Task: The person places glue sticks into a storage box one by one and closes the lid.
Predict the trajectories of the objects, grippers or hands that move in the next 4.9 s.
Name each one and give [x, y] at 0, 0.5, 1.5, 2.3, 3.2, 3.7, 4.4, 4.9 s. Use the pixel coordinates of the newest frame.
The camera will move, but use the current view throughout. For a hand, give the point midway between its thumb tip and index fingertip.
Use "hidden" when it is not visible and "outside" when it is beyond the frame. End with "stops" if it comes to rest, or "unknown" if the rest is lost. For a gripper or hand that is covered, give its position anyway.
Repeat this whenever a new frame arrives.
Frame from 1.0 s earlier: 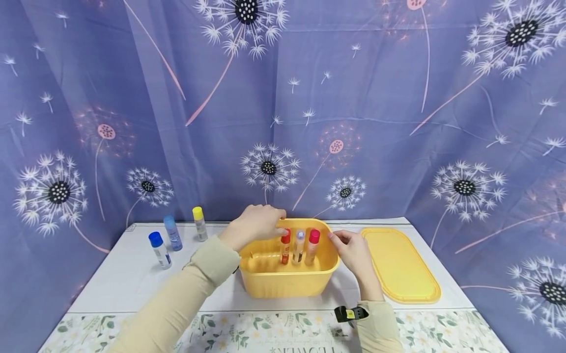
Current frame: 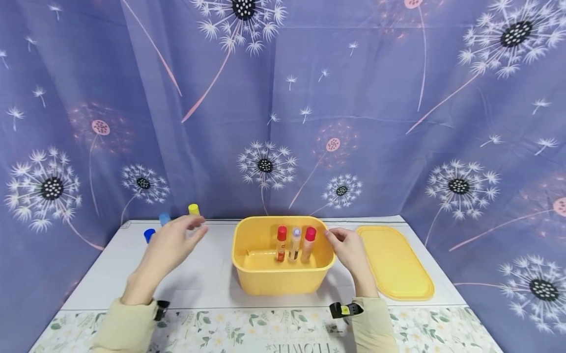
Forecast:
glue stick with dark blue cap: [154, 245] [154, 245] [156, 247] [155, 247] [162, 243] [177, 234] [215, 225] [235, 220]
left hand: [210, 224] [164, 227] [156, 235] [157, 238] [167, 231] [183, 226] [221, 219] [246, 212]

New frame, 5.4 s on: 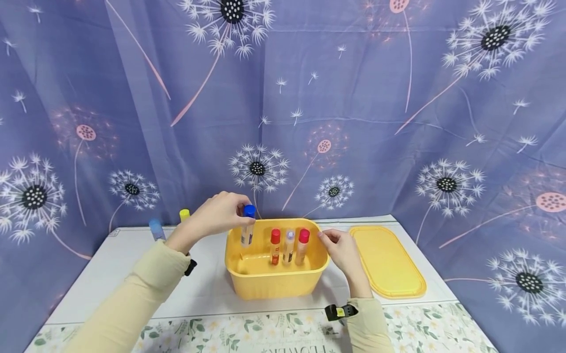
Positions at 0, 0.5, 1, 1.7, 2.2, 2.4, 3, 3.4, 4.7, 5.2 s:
glue stick with dark blue cap: [248, 225] [256, 239] [259, 245] [265, 247] stops
left hand: [256, 219] [264, 233] [264, 238] [269, 241] [269, 240] [269, 239] [270, 240] [270, 236] [215, 214] [185, 215]

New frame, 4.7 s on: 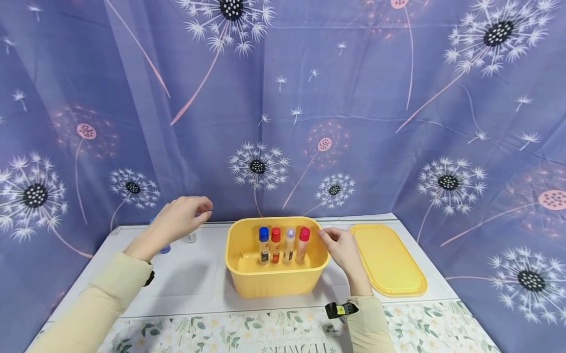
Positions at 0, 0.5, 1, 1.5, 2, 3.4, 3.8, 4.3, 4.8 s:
light blue glue stick: [164, 246] [164, 246] [164, 246] [164, 246] [161, 237] [161, 238] [159, 238] [159, 234] [168, 230]
left hand: [215, 213] [186, 213] [171, 213] [165, 212] [166, 217] [161, 225] [160, 224] [163, 222] [170, 219]

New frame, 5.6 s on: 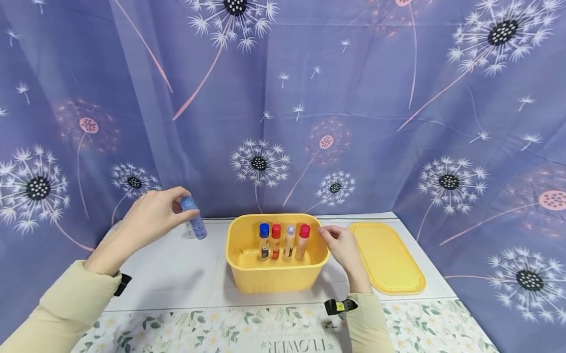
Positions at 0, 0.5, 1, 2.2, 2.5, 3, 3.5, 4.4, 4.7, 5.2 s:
light blue glue stick: [194, 218] [225, 215] [239, 223] [249, 237] [250, 240] [252, 242] stops
left hand: [198, 207] [229, 204] [245, 213] [257, 229] [259, 232] [259, 235] stops

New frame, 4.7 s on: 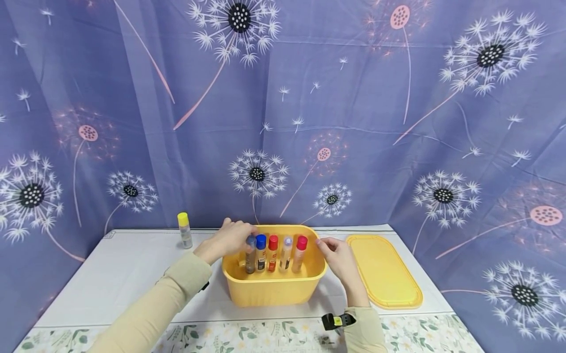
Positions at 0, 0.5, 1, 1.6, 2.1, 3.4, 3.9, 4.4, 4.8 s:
left hand: [259, 247] [261, 246] [258, 236] [227, 222] [201, 213] [187, 218] [185, 219] [182, 213] [189, 204]

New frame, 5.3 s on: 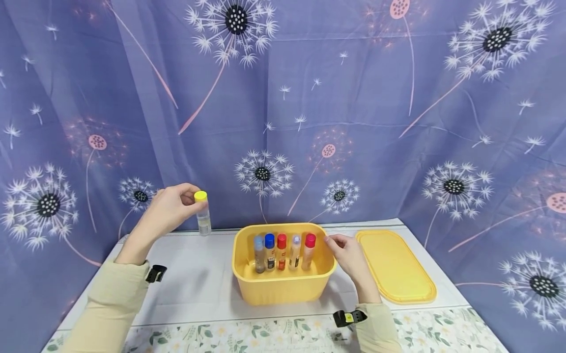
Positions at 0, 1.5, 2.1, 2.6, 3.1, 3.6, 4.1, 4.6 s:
glue stick with yellow cap: [203, 213] [247, 243] [248, 250] [248, 254] stops
left hand: [208, 199] [251, 235] [252, 240] [251, 246] [254, 246] [254, 246] [256, 245] [256, 238]

